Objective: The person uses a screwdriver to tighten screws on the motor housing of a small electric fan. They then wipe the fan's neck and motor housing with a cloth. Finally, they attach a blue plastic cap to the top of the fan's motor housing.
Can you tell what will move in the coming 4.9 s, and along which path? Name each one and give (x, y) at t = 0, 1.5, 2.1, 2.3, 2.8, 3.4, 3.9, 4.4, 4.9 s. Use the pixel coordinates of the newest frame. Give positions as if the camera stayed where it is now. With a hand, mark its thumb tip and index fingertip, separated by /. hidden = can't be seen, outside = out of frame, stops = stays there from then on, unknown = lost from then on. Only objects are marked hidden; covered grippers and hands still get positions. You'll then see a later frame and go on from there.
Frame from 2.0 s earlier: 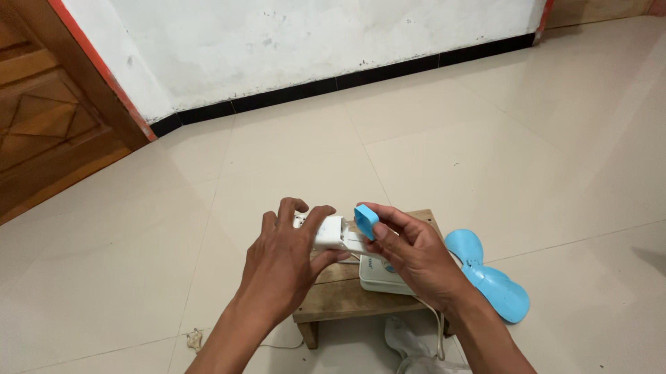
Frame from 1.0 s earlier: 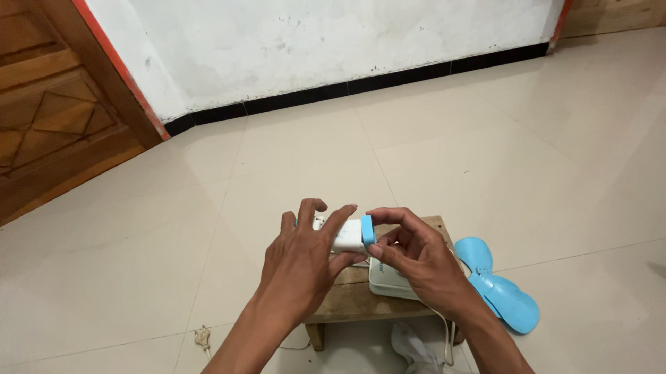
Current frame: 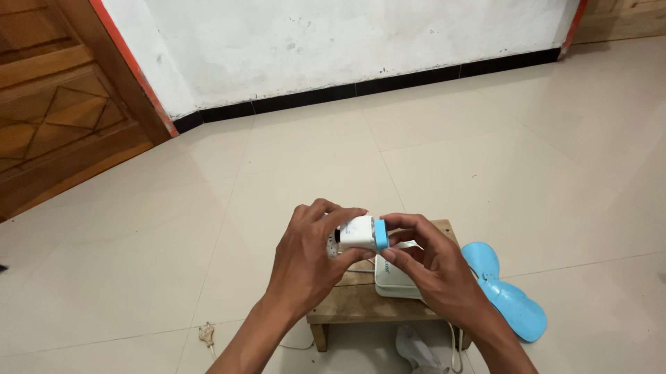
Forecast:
small white electric fan body: (362, 237) (359, 240) (364, 240) (365, 239) (364, 239) (367, 240) (373, 244) stops
left hand: (370, 259)/(365, 213) (371, 259)/(365, 217) (368, 256)/(364, 218) (369, 255)/(364, 220) (368, 257)/(364, 218) (368, 256)/(365, 219) (369, 255)/(364, 222) (367, 263)/(355, 229) (368, 263)/(361, 224)
right hand: (385, 251)/(380, 225) (385, 251)/(377, 220) (392, 242)/(379, 215) (391, 238)/(378, 217) (390, 235)/(376, 214) (390, 234)/(376, 213) (392, 234)/(377, 211) (390, 240)/(372, 220) (388, 241)/(373, 219)

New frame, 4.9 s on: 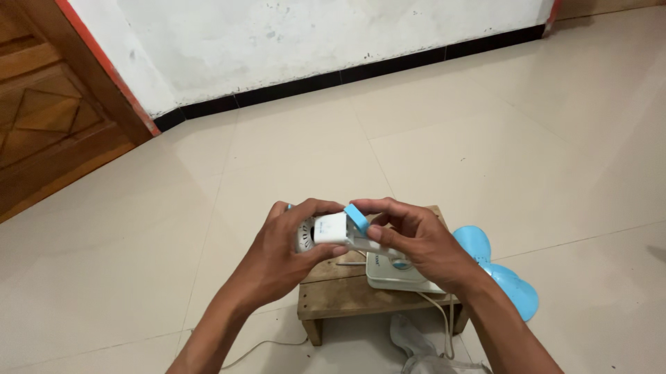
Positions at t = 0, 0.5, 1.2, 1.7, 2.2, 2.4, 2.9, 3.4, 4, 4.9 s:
blue plastic cap: (357, 219) (352, 220) (353, 218) (357, 222) (352, 225) (353, 224) (350, 222) (338, 214) (340, 217) (332, 216)
small white electric fan body: (350, 237) (338, 231) (337, 228) (339, 230) (336, 232) (336, 231) (334, 230) (325, 225) stops
left hand: (347, 254)/(341, 214) (349, 248)/(339, 211) (349, 243)/(340, 209) (347, 247)/(343, 207) (345, 246)/(341, 211) (345, 246)/(339, 210) (344, 242)/(339, 209) (333, 234)/(324, 209) (333, 236)/(327, 211) (341, 239)/(318, 218)
right hand: (368, 230)/(353, 209) (357, 240)/(348, 207) (362, 237)/(349, 205) (364, 239)/(352, 211) (357, 243)/(349, 214) (359, 242)/(352, 214) (359, 241)/(347, 209) (326, 261)/(335, 195) (325, 262)/(337, 201) (306, 277)/(334, 202)

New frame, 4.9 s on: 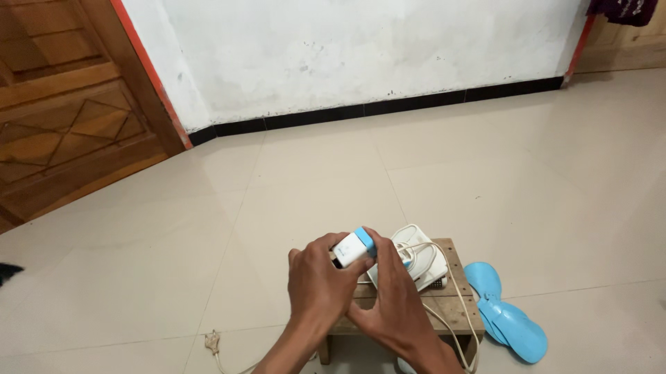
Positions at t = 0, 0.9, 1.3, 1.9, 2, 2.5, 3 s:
blue plastic cap: (365, 240) (375, 238) (374, 238) (374, 229) (370, 227) (365, 233) (363, 234)
small white electric fan body: (354, 250) (365, 249) (364, 248) (365, 237) (372, 240) (382, 248) (384, 252)
left hand: (371, 263)/(349, 241) (379, 258)/(365, 228) (378, 257)/(364, 229) (370, 251)/(361, 221) (365, 250)/(363, 214) (370, 264)/(351, 203) (372, 250)/(337, 200)
right hand: (338, 296)/(367, 228) (357, 274)/(377, 226) (357, 270)/(373, 225) (367, 274)/(381, 224) (375, 273)/(382, 226) (381, 262)/(387, 241) (381, 268)/(390, 245)

